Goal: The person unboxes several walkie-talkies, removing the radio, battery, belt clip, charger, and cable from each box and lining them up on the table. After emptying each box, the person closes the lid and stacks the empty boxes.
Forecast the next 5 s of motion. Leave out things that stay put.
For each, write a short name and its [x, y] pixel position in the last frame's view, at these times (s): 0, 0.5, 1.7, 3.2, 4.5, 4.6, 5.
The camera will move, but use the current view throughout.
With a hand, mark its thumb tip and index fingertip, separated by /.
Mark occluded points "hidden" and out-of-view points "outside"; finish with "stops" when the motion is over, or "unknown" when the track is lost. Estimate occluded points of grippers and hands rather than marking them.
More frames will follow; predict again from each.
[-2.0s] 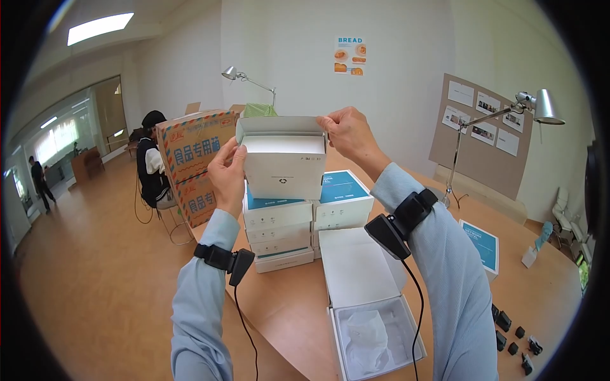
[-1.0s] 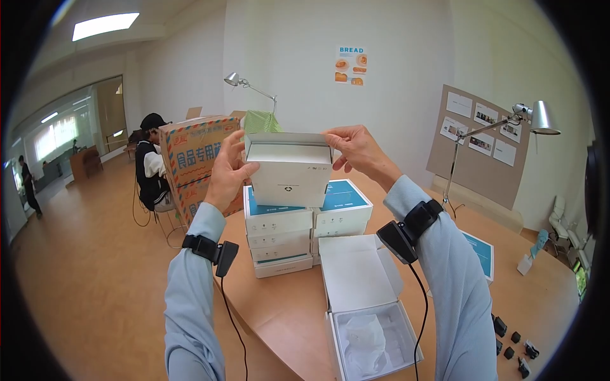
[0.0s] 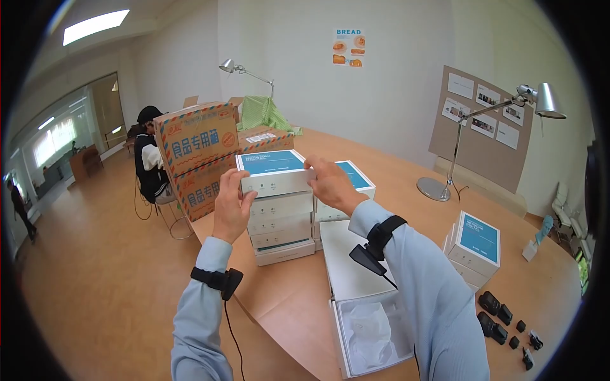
open white box with empty tray: [372, 326] [372, 326] [402, 332] [398, 238] stops
left hand: [253, 194]/[247, 176] [267, 214]/[240, 188] [363, 337]/[361, 313] [272, 252]/[254, 232] [237, 231]/[232, 225] [236, 222]/[234, 220] [240, 209]/[224, 197]
right hand: [310, 179]/[308, 168] [337, 185]/[334, 172] [431, 346]/[424, 336] [423, 248]/[415, 256] [395, 265]/[397, 257] [369, 268]/[370, 261] [330, 233]/[330, 223]

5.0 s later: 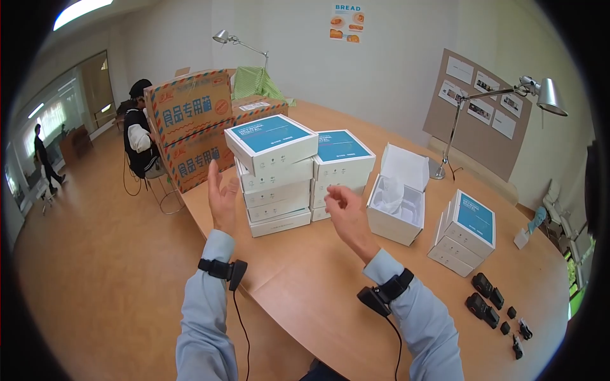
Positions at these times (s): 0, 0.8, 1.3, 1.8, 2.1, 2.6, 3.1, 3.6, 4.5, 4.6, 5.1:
white box with teal lid: [272, 141] [272, 141] [273, 143] [270, 166] [271, 167] [278, 170] [270, 173] [255, 177] [257, 180] [258, 179] [266, 174]
stack of white boxes: [277, 199] [277, 199] [277, 202] [276, 227] [276, 229] [279, 234] [274, 241] [262, 243] [264, 248] [265, 248] [271, 243]
left hand: [234, 176]/[217, 164] [221, 162]/[221, 158] [229, 168]/[242, 172] [220, 193]/[233, 198] [218, 200]/[231, 202] [230, 192]/[243, 197] [221, 197]/[234, 204] [214, 215]/[226, 217] [238, 258]/[235, 241] stops
right hand: [329, 202]/[329, 192] [325, 200]/[324, 187] [308, 226]/[311, 213] [310, 229]/[314, 222] [309, 222]/[310, 214] [304, 240]/[317, 231] [298, 243]/[309, 238] [291, 246]/[300, 244] [294, 266]/[302, 245] [296, 267]/[302, 244] [302, 257]/[305, 234]

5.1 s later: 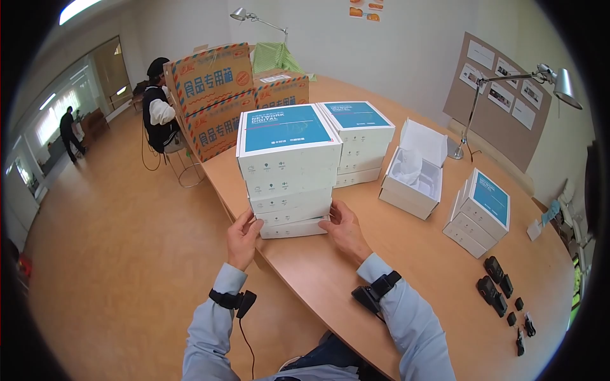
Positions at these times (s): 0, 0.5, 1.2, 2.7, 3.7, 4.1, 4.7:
white box with teal lid: [288, 139] [288, 129] [293, 115] [304, 118] stops
stack of white boxes: [291, 207] [291, 195] [297, 176] [305, 174] stops
left hand: [260, 221]/[258, 205] [263, 207]/[262, 196] [272, 189]/[272, 178] [384, 197]/[374, 180] [389, 194]/[391, 185] [450, 238]/[452, 234] [466, 228]/[487, 208]
right hand: [320, 223]/[324, 200] [323, 206]/[326, 190] [332, 186]/[334, 183] [431, 207]/[436, 201] [455, 263]/[455, 255] [506, 305]/[507, 298] [496, 307]/[497, 300]

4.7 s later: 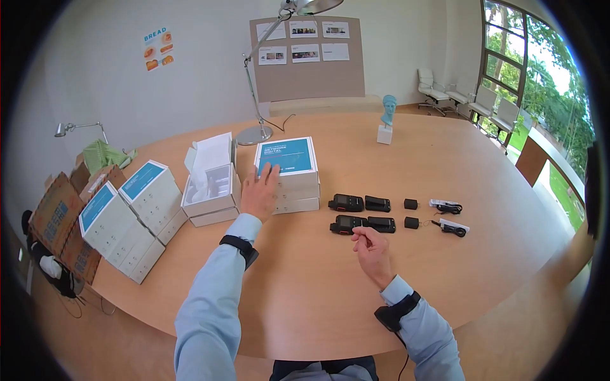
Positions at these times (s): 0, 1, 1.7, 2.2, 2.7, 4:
white box with teal lid: [287, 161] [286, 262] [285, 272] [286, 265] stops
left hand: [273, 198]/[276, 168] [264, 295]/[270, 275] [236, 247]/[230, 231] [237, 171]/[227, 167] [232, 214]/[233, 209] [249, 251]/[247, 240]
right hand: [360, 236]/[354, 231] [339, 250]/[335, 240] [327, 259]/[323, 255] [325, 260]/[321, 258] [316, 255]/[318, 241] [295, 278]/[293, 252]

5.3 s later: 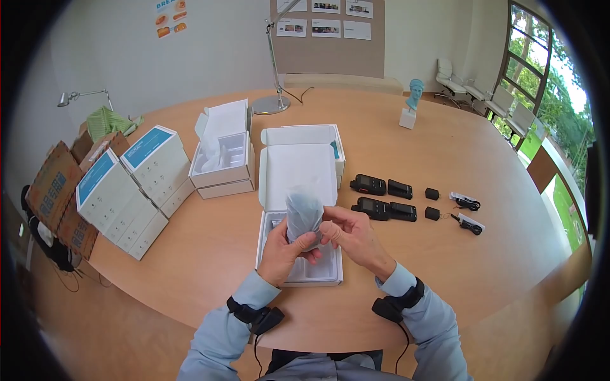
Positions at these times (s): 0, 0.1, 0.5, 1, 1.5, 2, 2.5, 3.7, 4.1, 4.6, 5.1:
black walkie-talkie: [304, 221] [310, 222] [307, 223] [321, 231] [346, 197] [345, 200] [337, 215] [334, 221] [330, 221] [324, 222] [328, 226]
translucent plastic sleeve: [304, 215] [310, 218] [308, 225] [314, 235] [292, 218] [290, 249] [276, 252] stops
left hand: [313, 233]/[314, 224] [318, 238]/[317, 222] [313, 232]/[315, 224] [325, 254]/[322, 232] [291, 227]/[288, 223] [290, 270]/[284, 263] [292, 223]/[284, 227] [325, 245]/[324, 204] [318, 242]/[321, 203] [314, 245]/[316, 205] [320, 250]/[324, 212]
right hand: [319, 229]/[314, 212] [322, 223]/[320, 205] [317, 240]/[315, 222] [335, 233]/[333, 215] [366, 195]/[369, 184] [371, 192]/[373, 182] [360, 211]/[359, 195] [352, 200]/[342, 198] [352, 198]/[340, 199] [343, 204]/[335, 198] [340, 209]/[338, 205]

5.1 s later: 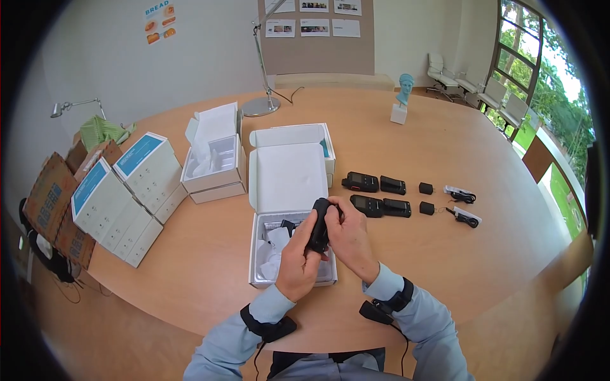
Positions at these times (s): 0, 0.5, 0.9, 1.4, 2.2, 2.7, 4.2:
black walkie-talkie: [319, 226] [320, 223] [298, 212] [306, 220] [305, 220] [311, 232] [355, 229]
black battery with belt clip: [324, 225] [327, 223] [370, 213] [401, 234] stops
left hand: [312, 250]/[314, 212] [309, 237]/[312, 212] [294, 221]/[285, 200] [307, 231]/[298, 206] [308, 234]/[298, 206] [327, 246]/[291, 204] [243, 210]/[235, 197]
right hand: [330, 208]/[328, 204] [332, 207]/[327, 199] [370, 197]/[366, 187] [395, 236]/[389, 218] [371, 215]/[364, 194] [332, 263]/[326, 221] [343, 228]/[340, 209]

